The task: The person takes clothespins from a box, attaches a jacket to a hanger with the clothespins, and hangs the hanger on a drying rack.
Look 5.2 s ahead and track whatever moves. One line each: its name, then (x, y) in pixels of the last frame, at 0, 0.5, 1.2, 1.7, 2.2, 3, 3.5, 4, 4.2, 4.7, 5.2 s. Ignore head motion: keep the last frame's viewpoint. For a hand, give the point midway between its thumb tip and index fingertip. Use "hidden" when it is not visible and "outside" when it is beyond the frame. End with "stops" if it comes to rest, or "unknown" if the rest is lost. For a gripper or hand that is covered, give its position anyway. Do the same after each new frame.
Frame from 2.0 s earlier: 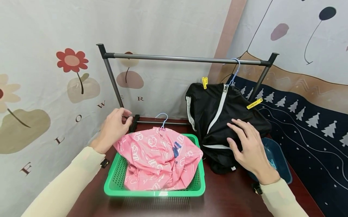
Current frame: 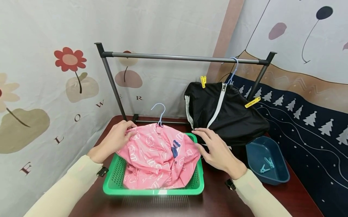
pink jacket on a blue hanger: (158, 155) (159, 153) (159, 151) (160, 147) (162, 141) (161, 143) (163, 145) stops
left hand: (132, 132) (130, 129) (126, 121) (124, 115) (119, 113) (117, 116) (125, 120) (128, 120) (128, 121) (126, 122) (124, 122)
right hand: (189, 139) (183, 137) (184, 141) (189, 133) (195, 127) (201, 127) (203, 129) (204, 130) (204, 130) (215, 133) (239, 138)

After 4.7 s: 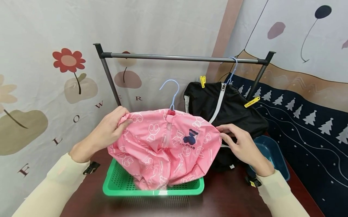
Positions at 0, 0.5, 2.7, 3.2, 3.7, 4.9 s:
pink jacket on a blue hanger: (164, 147) (163, 147) (157, 145) (154, 141) (156, 144) (158, 146)
left hand: (126, 122) (124, 122) (114, 113) (108, 109) (114, 113) (120, 117)
right hand: (215, 133) (239, 138) (263, 165) unknown

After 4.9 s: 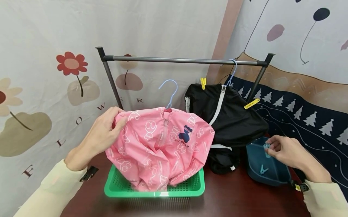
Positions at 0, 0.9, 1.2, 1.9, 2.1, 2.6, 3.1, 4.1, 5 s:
light blue clothespin: (267, 150) (255, 144) (245, 140) (219, 130) (213, 127) (196, 119) (181, 115) (153, 111) (141, 112)
right hand: (263, 149) (249, 144) (240, 140) (214, 130) (208, 128) (190, 122) (175, 117) (150, 109) (135, 109)

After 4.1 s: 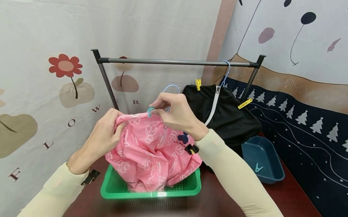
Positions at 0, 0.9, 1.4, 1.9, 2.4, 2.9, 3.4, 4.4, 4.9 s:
light blue clothespin: (150, 112) (138, 114) (137, 116) (136, 114) (135, 115) (135, 114) (134, 115) (128, 117) (128, 117)
right hand: (147, 110) (132, 111) (130, 111) (129, 112) (138, 117) (153, 125) (171, 129) (213, 132) (235, 128)

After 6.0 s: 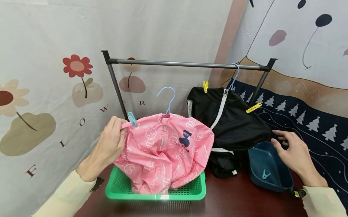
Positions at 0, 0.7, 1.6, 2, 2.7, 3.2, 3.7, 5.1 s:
light blue clothespin: (133, 119) (132, 119) (132, 120) (132, 120) (132, 120) (132, 119) (131, 117) (126, 113)
light blue clothespin: (265, 175) (265, 175) (263, 175) (264, 175) (265, 175) (265, 166) (271, 149) (272, 121)
left hand: (122, 127) (122, 128) (121, 128) (121, 128) (121, 128) (122, 128) (120, 125) (116, 121)
right hand: (269, 137) (261, 163) (261, 169) (259, 170) (259, 171) (261, 162) (270, 147) (273, 122)

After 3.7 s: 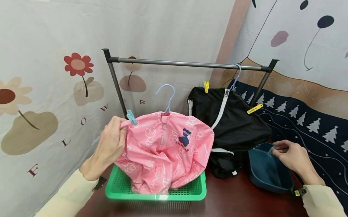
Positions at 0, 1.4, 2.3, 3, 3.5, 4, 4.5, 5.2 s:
light blue clothespin: (271, 150) (271, 123) (227, 113) (207, 112) (201, 112) (196, 115) stops
right hand: (270, 147) (274, 123) (229, 115) (209, 112) (203, 112) (197, 113) (194, 115) (192, 122)

